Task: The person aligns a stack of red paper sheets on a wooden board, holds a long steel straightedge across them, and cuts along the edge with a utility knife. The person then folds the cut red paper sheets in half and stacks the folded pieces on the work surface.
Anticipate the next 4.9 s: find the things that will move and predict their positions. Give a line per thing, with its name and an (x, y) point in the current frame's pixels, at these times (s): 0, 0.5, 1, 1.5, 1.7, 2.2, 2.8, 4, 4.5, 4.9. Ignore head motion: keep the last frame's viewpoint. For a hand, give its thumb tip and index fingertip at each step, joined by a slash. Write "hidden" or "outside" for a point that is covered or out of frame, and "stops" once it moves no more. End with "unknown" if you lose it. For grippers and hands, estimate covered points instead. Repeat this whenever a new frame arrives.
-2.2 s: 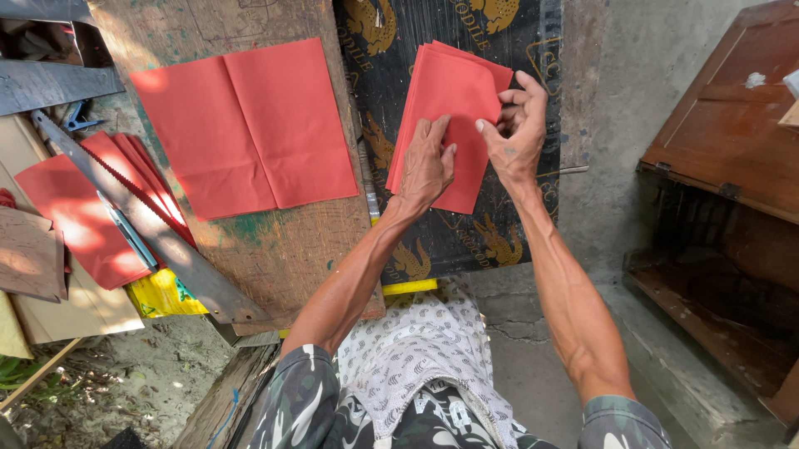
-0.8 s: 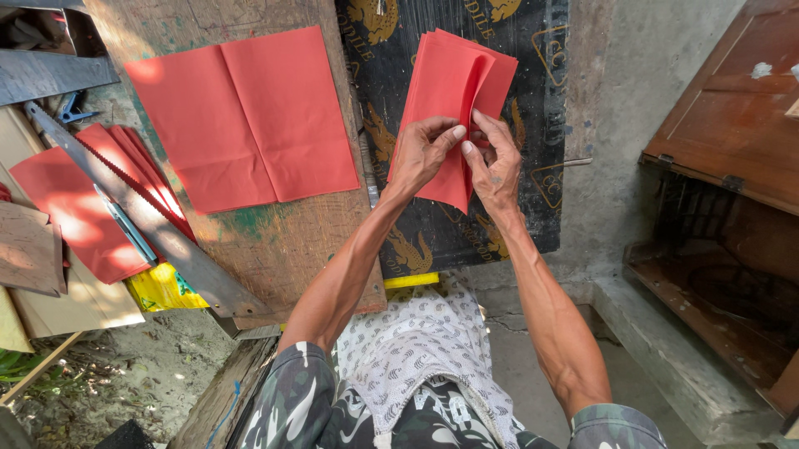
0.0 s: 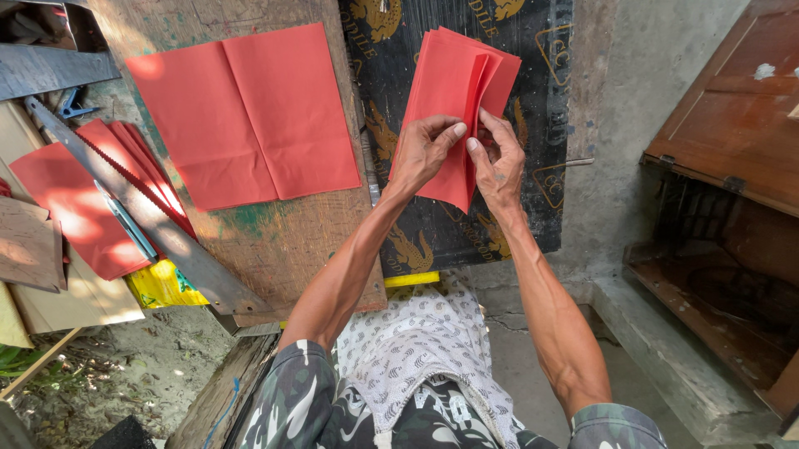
red paper sheet with center fold: (466, 130) (466, 130) (419, 116) (248, 116) (251, 113) (252, 111) (249, 112) (245, 118) stops
left hand: (466, 124)/(465, 122) (456, 123)/(455, 133) (345, 115)/(351, 121) (166, 124)/(172, 128) (170, 117)/(175, 121) (171, 115)/(180, 124) (168, 114)/(176, 122) (436, 105)/(429, 87) (424, 82)/(417, 68) (430, 88)/(421, 82)
right hand: (469, 140)/(479, 108) (479, 138)/(496, 119) (478, 117)/(483, 120) (343, 94)/(349, 81) (353, 100)/(359, 80) (352, 86)/(363, 64) (349, 88)/(364, 68) (480, 103)/(494, 72) (455, 125)/(464, 84) (454, 125)/(464, 84)

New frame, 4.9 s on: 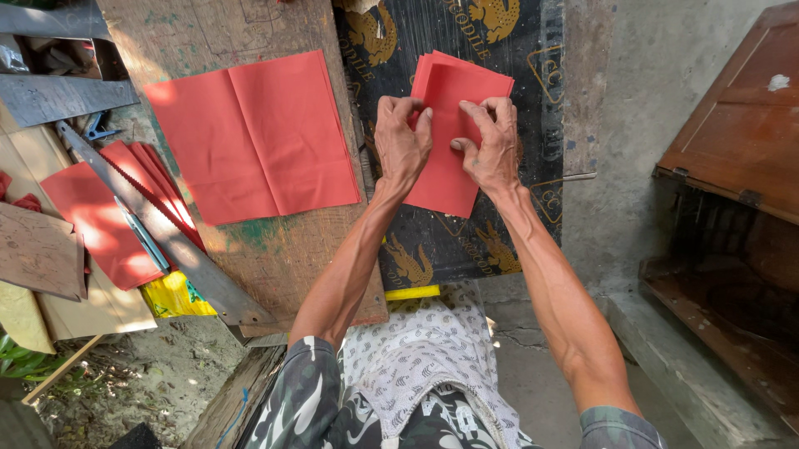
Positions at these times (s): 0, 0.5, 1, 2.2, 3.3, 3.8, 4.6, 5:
red paper sheet with center fold: (452, 135) (460, 165) (447, 158) (363, 150) (263, 132) (263, 134) (253, 138) (253, 138)
left hand: (429, 108)/(421, 102) (428, 133)/(422, 129) (461, 154)/(461, 156) (292, 151)/(300, 156) (194, 132)/(191, 140) (194, 130)/(185, 133) (425, 96)/(418, 83) (430, 105)/(418, 95)
right hand: (454, 143)/(463, 104) (482, 173)/(483, 137) (451, 181)/(465, 141) (423, 154)/(427, 131) (348, 108)/(356, 85) (347, 110)/(359, 89) (443, 163)/(457, 111) (439, 164)/(454, 113)

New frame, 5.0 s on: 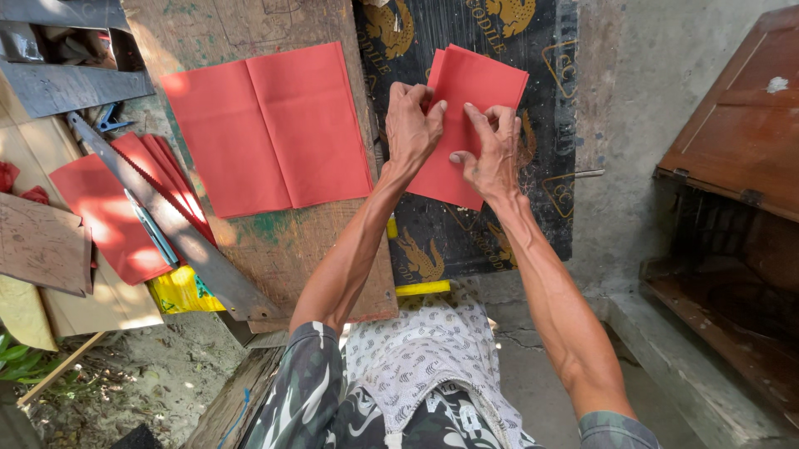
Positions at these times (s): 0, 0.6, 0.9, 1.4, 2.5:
red paper sheet with center fold: (467, 126) (464, 151) (450, 146) (453, 147) (317, 135)
left hand: (445, 99)/(433, 89) (430, 122)/(425, 97) (472, 148)/(469, 141) (472, 144)/(473, 142) (245, 142)/(249, 145)
right hand: (451, 158)/(468, 107) (477, 167)/(486, 143) (461, 177)/(469, 146) (464, 172)/(480, 136) (404, 131)/(404, 105)

